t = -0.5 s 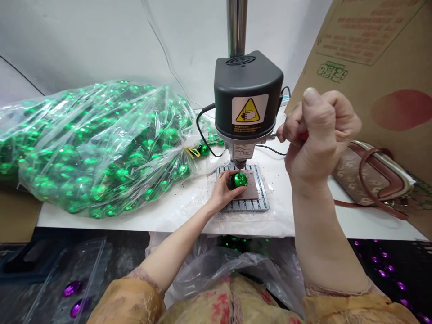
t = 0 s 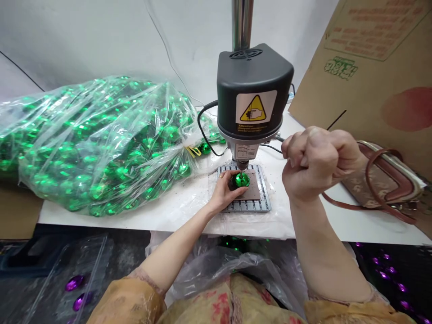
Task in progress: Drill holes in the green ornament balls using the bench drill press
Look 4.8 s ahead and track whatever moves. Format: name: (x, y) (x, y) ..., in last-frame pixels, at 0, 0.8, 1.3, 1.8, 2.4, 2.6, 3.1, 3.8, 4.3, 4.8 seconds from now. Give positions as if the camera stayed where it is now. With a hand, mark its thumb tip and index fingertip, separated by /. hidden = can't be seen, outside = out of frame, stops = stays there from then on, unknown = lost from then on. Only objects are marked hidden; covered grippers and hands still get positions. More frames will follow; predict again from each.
green ornament ball: (242, 181) (242, 181) (234, 211) hidden hidden hidden hidden hidden hidden hidden
green ornament ball: (205, 148) (205, 148) (205, 148) (205, 148) (205, 161) (219, 175) (234, 175) (242, 179) (243, 182) (244, 183)
drill press feed lever: (290, 147) (285, 156) (296, 130) (297, 130) (296, 130) (297, 131) (299, 132) stops
left hand: (247, 187)/(240, 173) (247, 188)/(240, 174) (241, 219)/(237, 202) (210, 171)/(216, 165) (213, 167)/(209, 158) (220, 174)/(214, 168) (234, 175)/(226, 165) (243, 183)/(237, 168) (248, 186)/(238, 173) (248, 187)/(239, 174)
right hand: (309, 133)/(313, 164) (295, 159)/(304, 181) (314, 83)/(321, 127) (318, 86)/(320, 128) (319, 87)/(317, 131) (319, 88)/(321, 131) (323, 85)/(317, 131) (322, 86)/(319, 133) (332, 84)/(320, 133) (324, 94)/(315, 139)

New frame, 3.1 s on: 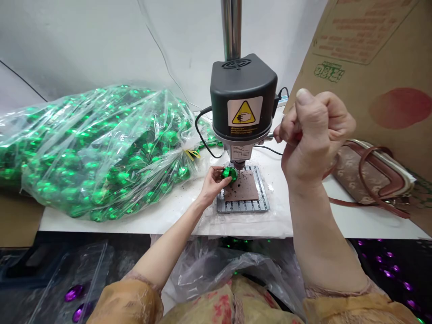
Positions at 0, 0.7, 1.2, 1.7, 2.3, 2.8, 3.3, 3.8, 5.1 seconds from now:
green ornament ball: (229, 175) (238, 178) (238, 181) (240, 182) (238, 182) (238, 181) (239, 181) (232, 252) hidden
drill press feed lever: (286, 132) (286, 132) (286, 133) (287, 135) (282, 146) (280, 152) (280, 146) (284, 129) (283, 132)
left hand: (232, 176)/(224, 167) (241, 183)/(235, 169) (246, 187)/(236, 174) (246, 188)/(237, 175) (245, 187)/(237, 175) (245, 187)/(237, 175) (245, 187)/(237, 175) (250, 270)/(243, 246) (213, 146)/(212, 149)
right hand: (303, 90)/(302, 131) (302, 91)/(304, 132) (308, 89)/(305, 133) (303, 98)/(301, 138) (297, 129)/(301, 160) (288, 151)/(298, 173) (291, 134)/(301, 164) (295, 87)/(301, 126) (299, 96)/(300, 135)

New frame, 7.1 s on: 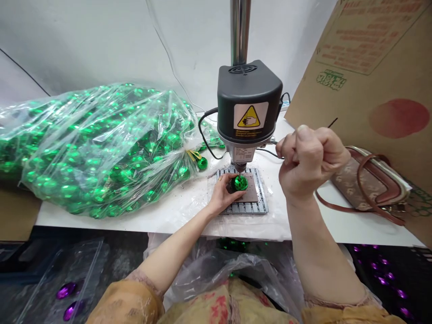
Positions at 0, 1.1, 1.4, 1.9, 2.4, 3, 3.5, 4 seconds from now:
green ornament ball: (202, 164) (202, 164) (202, 164) (202, 164) (216, 169) (231, 176) (240, 184) (241, 184)
drill press feed lever: (286, 148) (280, 156) (287, 136) (288, 138) (288, 139) (290, 140) stops
left hand: (245, 191)/(238, 176) (246, 191)/(238, 176) (245, 196)/(235, 183) (227, 234)/(229, 220) unknown
right hand: (303, 128)/(304, 159) (288, 158)/(297, 181) (297, 101)/(305, 135) (302, 100)/(307, 136) (304, 105)/(304, 141) (307, 109)/(305, 144) (306, 109)/(303, 144) (307, 116)/(303, 149)

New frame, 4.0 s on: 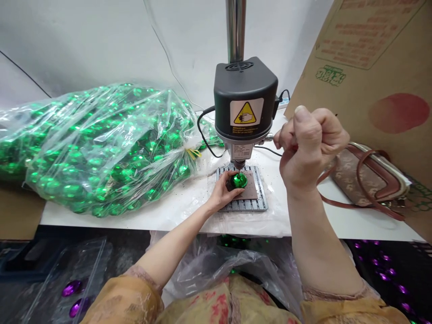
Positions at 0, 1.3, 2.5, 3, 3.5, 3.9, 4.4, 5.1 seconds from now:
green ornament ball: (239, 181) (238, 181) (221, 256) hidden hidden hidden hidden hidden
green ornament ball: hidden hidden hidden hidden hidden (209, 169) (227, 179) (239, 181)
drill press feed lever: (286, 140) (277, 153) (284, 126) (281, 125) (282, 125) (284, 127) stops
left hand: (244, 189)/(237, 174) (245, 189)/(237, 173) (228, 265)/(231, 243) (218, 189)/(222, 188) (216, 147)/(214, 142) (211, 168)/(210, 160) (231, 181)/(227, 169) (246, 187)/(240, 172)
right hand: (301, 111)/(299, 145) (283, 156)/(296, 176) (294, 85)/(301, 120) (295, 84)/(303, 120) (297, 84)/(304, 118) (295, 84)/(300, 121) (299, 82)/(303, 122) (303, 85)/(299, 125)

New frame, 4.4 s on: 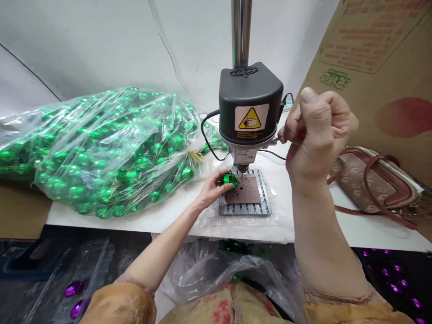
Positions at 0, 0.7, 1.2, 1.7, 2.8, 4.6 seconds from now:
green ornament ball: (230, 182) (242, 184) (242, 184) (243, 184) (243, 185) hidden
drill press feed lever: (290, 133) (292, 133) (289, 144) (283, 152) (281, 158) (286, 124)
left hand: (235, 184)/(231, 172) (249, 191)/(243, 176) stops
right hand: (306, 87)/(309, 128) (309, 91)/(305, 130) (306, 114)/(304, 149) (297, 144)/(303, 169) (283, 172)/(297, 187) (298, 79)/(305, 114)

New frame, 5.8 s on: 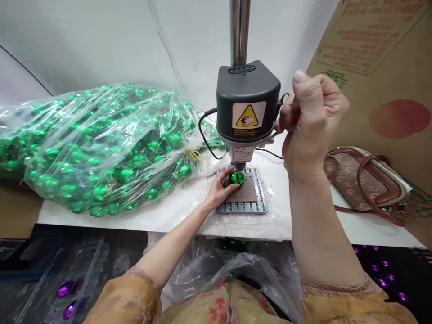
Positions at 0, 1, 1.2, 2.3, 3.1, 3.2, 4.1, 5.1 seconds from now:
green ornament ball: (237, 177) (239, 183) (239, 182) (239, 183) (228, 249) (222, 245) hidden hidden
drill press feed lever: (286, 121) (284, 144) (281, 149) (278, 155) (285, 135) stops
clear plastic bag of green balls: (103, 149) (103, 149) (103, 149) (103, 149) (103, 149) (103, 149) (88, 148) (90, 146)
left hand: (239, 183)/(234, 169) (244, 187)/(238, 176) (244, 187)/(238, 176) (243, 187)/(238, 176) (237, 275)/(240, 252) (231, 265)/(234, 244) (171, 181)/(163, 171) (156, 174)/(158, 172)
right hand: (298, 63)/(304, 108) (300, 116)/(300, 152) (296, 134)/(301, 164) (279, 168)/(291, 185) (299, 100)/(303, 134) (300, 99)/(304, 133) (296, 103)/(299, 136) (296, 102)/(297, 136)

